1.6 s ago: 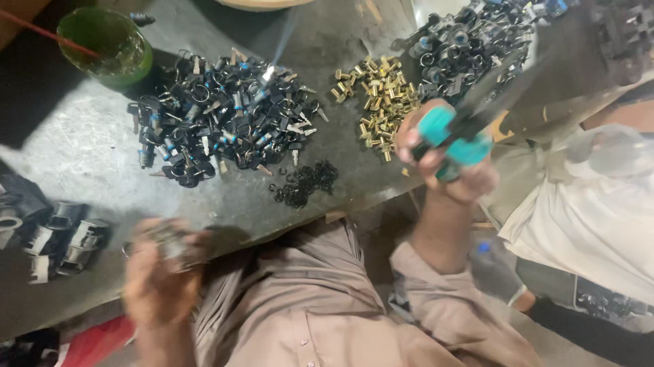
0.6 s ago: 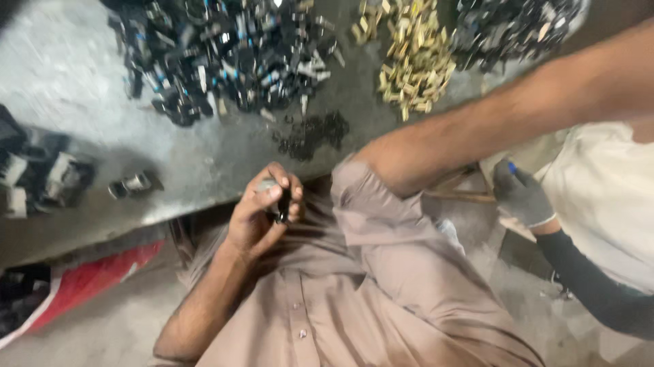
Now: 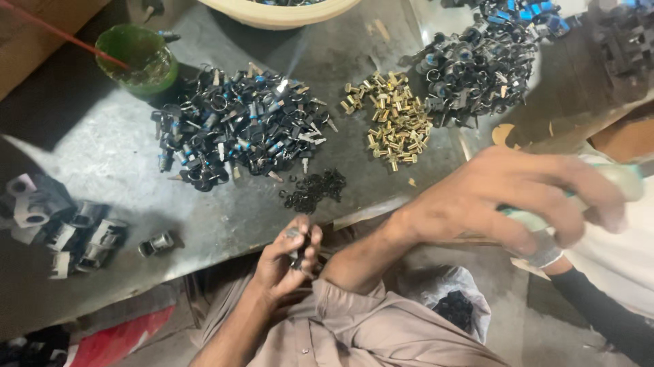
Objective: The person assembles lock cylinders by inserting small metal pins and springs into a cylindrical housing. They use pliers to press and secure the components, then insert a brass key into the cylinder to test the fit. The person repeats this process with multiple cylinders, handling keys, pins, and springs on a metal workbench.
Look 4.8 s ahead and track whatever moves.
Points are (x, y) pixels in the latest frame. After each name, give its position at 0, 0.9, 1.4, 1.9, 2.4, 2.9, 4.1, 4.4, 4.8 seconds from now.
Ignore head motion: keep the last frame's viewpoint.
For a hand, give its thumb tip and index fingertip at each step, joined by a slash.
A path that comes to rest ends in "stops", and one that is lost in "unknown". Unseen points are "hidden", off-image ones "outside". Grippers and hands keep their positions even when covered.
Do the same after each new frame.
teal-handled needle-nose pliers: (557, 204) (536, 192) (354, 184) (196, 213) stops
assembled metal lock with black key: (296, 247) (289, 254) (254, 287) (179, 259) (249, 226) (253, 231) (254, 235) (243, 230) (256, 238)
left hand: (301, 239)/(303, 231) (283, 267)/(289, 256) (258, 288)/(262, 281) (164, 269)/(175, 239) (244, 235)/(234, 197) (252, 243)/(240, 217) (239, 241)/(240, 213) (238, 242)/(232, 213) (243, 243)/(244, 217)
right hand: (589, 183)/(587, 160) (505, 213)/(492, 203) (353, 202)/(340, 181) (206, 232)/(204, 213) (272, 216)/(276, 214) (292, 226)/(285, 218) (279, 234)/(274, 270) (268, 251)/(267, 229) (285, 218)/(283, 262)

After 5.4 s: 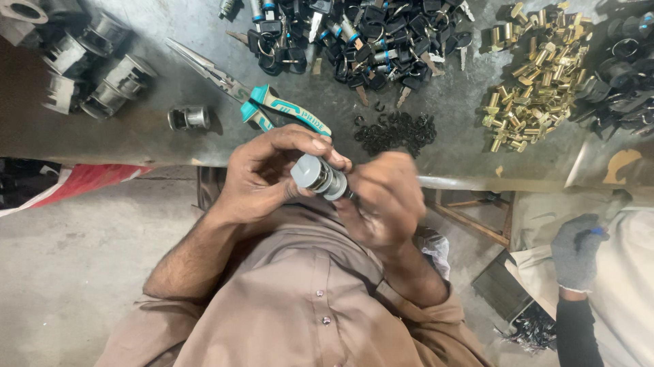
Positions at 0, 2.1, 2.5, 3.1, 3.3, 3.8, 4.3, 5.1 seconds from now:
grey metal lock housing: (104, 33) hidden hidden (337, 165) (377, 207) (337, 184) (340, 185) (356, 157)
left hand: (304, 187)/(320, 150) (105, 61)/(90, 30) (95, 48)/(99, 27) (322, 156)/(342, 134) (379, 235)/(392, 184) (346, 203)/(348, 169) (346, 204)/(341, 169) (344, 166)/(361, 122)
right hand: (333, 194)/(350, 182) outside/(645, 155) (551, 163)/(532, 155) (514, 95)/(523, 89) (519, 70)/(535, 57) (491, 77)/(498, 62) (511, 66)/(500, 59) (427, 188)/(432, 150)

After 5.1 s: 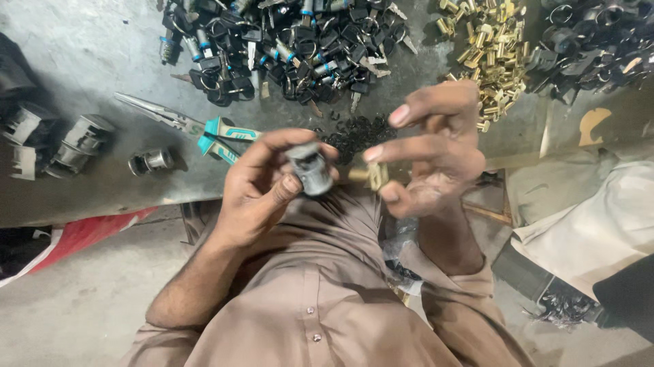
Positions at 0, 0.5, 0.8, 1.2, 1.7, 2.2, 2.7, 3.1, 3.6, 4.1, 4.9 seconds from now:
grey metal lock housing: (310, 169) (326, 207) (328, 204) (328, 204) (221, 140) (228, 114) (255, 136) (268, 182) (258, 168) (241, 170) (198, 188)
brass latch pin: (370, 175) (352, 204) (347, 199) (347, 199) (215, 132) (220, 103) (245, 129) hidden hidden hidden hidden
blue-banded lock core with black key: hidden hidden hidden hidden hidden (297, 132) (287, 151) (310, 208) (276, 197) (248, 197) (203, 211)
left hand: (294, 181)/(308, 136) (297, 198)/(352, 178) (296, 190)/(349, 181) (303, 195)/(348, 177) (199, 153)/(208, 107) (210, 134)/(226, 101) (244, 153)/(235, 113) (252, 190)/(249, 167) (242, 180)/(251, 152) (212, 166)/(234, 156) (136, 176)/(190, 175)
right hand: (376, 187)/(376, 150) (356, 218)/(348, 182) (348, 201)/(340, 183) (358, 192)/(346, 182) (322, 97)/(336, 70) (317, 146)/(332, 135) (299, 160)/(312, 153) (311, 184)/(286, 164) (282, 224)/(297, 182) (250, 213)/(263, 197) (370, 154)/(370, 143)

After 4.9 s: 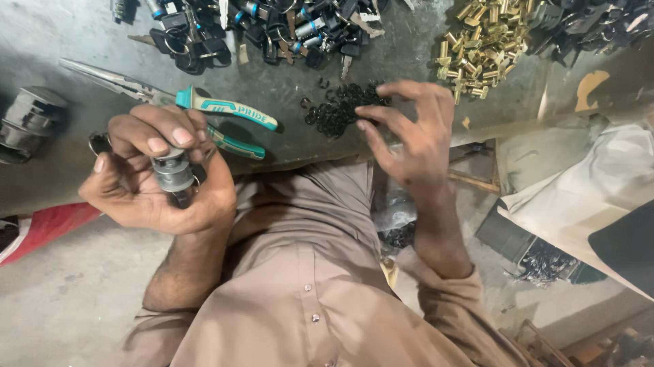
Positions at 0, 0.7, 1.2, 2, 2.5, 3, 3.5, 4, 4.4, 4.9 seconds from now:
grey metal lock housing: (174, 170) (177, 162) (182, 160) (182, 160) (190, 152) (205, 162) (207, 161) (211, 164) (215, 163) (217, 164)
blue-banded lock core with black key: (182, 196) (182, 190) (186, 188) (186, 187) (192, 181) (206, 189) (207, 188) (209, 190) stops
left hand: (98, 159)/(162, 156) (105, 145)/(168, 148) (112, 142)/(175, 145) (111, 142)/(175, 146) (120, 134)/(180, 137) (142, 143)/(196, 141) (146, 141)/(197, 140) (151, 141)/(202, 142) (153, 140)/(207, 143) (154, 141)/(208, 144)
right hand: (363, 125)/(364, 113) (341, 122)/(343, 111) (352, 109)/(360, 100) (367, 99)/(351, 87) (370, 103)/(359, 95) (369, 97)/(365, 90) (362, 104)/(360, 97) (358, 108)/(361, 97) (367, 101)/(363, 88) (357, 109)/(364, 95)

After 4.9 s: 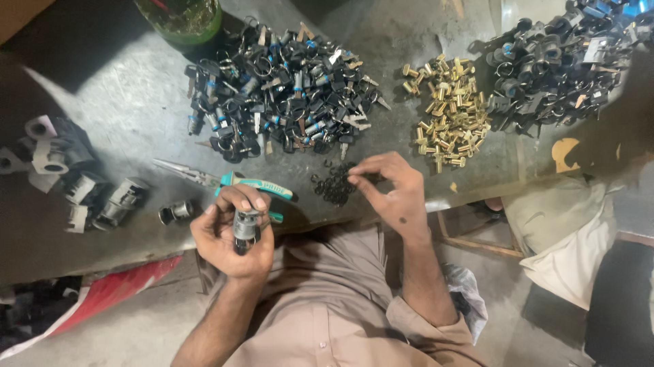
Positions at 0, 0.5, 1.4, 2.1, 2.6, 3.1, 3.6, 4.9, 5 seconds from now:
teal-handled needle-nose pliers: (222, 182) (222, 182) (222, 182) (223, 186) (320, 214) (308, 241) (316, 242) (328, 239) (329, 239)
grey metal lock housing: (246, 224) (257, 220) (258, 218) (178, 229) (184, 228) (209, 240) (222, 244) (235, 246) (235, 247)
blue-banded lock core with black key: (242, 245) (252, 241) (256, 239) (184, 253) (183, 254) (202, 263) (208, 264) (219, 262) (220, 263)
small black retaining clip: (349, 176) (337, 180) (267, 217) hidden hidden hidden hidden hidden hidden
left hand: (204, 208)/(241, 209) (212, 203)/(258, 206) (207, 206)/(268, 202) (114, 232)/(171, 218) (115, 227)/(175, 219) (179, 227)/(190, 221) (159, 214)/(229, 239) (170, 215)/(253, 244) (167, 218)/(254, 246)
right hand: (352, 179)/(355, 168) (339, 183)/(346, 174) (276, 221)/(274, 212) (248, 222)/(254, 189) (337, 242)/(312, 245) (320, 268)/(310, 256) (332, 265)/(324, 247) (344, 265)/(341, 243) (346, 267)/(346, 242)

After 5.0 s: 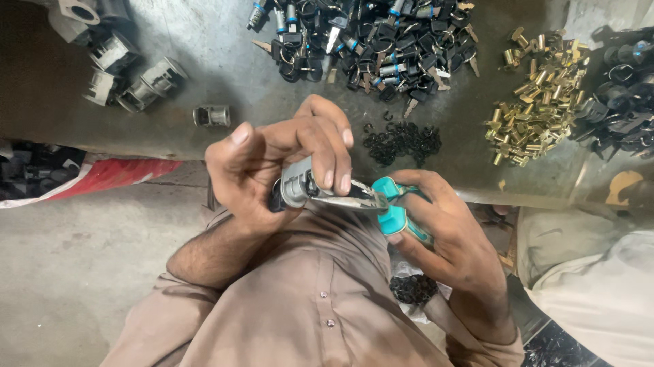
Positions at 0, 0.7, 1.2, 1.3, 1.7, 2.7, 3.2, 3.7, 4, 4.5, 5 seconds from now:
teal-handled needle-nose pliers: (384, 203) (393, 234) (358, 182) (329, 155) (301, 111) (301, 111) (287, 105) (334, 156) (412, 192) (446, 210) (454, 208)
grey metal lock housing: (299, 182) (341, 206) (257, 157) (241, 159) (269, 130) (363, 168) (265, 145) (188, 143) (297, 151) (328, 189) (325, 191)
brass latch pin: hidden hidden hidden hidden hidden (365, 169) (275, 152) (174, 134) (295, 147) (328, 188) (325, 190)
blue-banded lock core with black key: (278, 196) (316, 212) (244, 180) (231, 184) (277, 163) (383, 194) (306, 184) (229, 175) (310, 189) (327, 227) (325, 227)
left hand: (236, 123)/(314, 187) (295, 179)/(360, 216) (163, 122)/(277, 140) (135, 129)/(247, 136) (215, 131)/(268, 109) (353, 180)/(363, 147) (248, 159)/(254, 109) (182, 164)/(176, 111) (274, 153)/(296, 121) (301, 190)/(334, 164) (301, 191)/(332, 168)
right hand: (390, 237)/(394, 210) (390, 267)/(367, 214) (357, 209)/(358, 169) (327, 179)/(333, 133) (287, 199)/(310, 159) (368, 183)/(389, 177) (327, 175)/(341, 149) (343, 180)/(327, 156) (405, 223)/(398, 200) (444, 201)/(468, 210) (463, 206)/(484, 202)

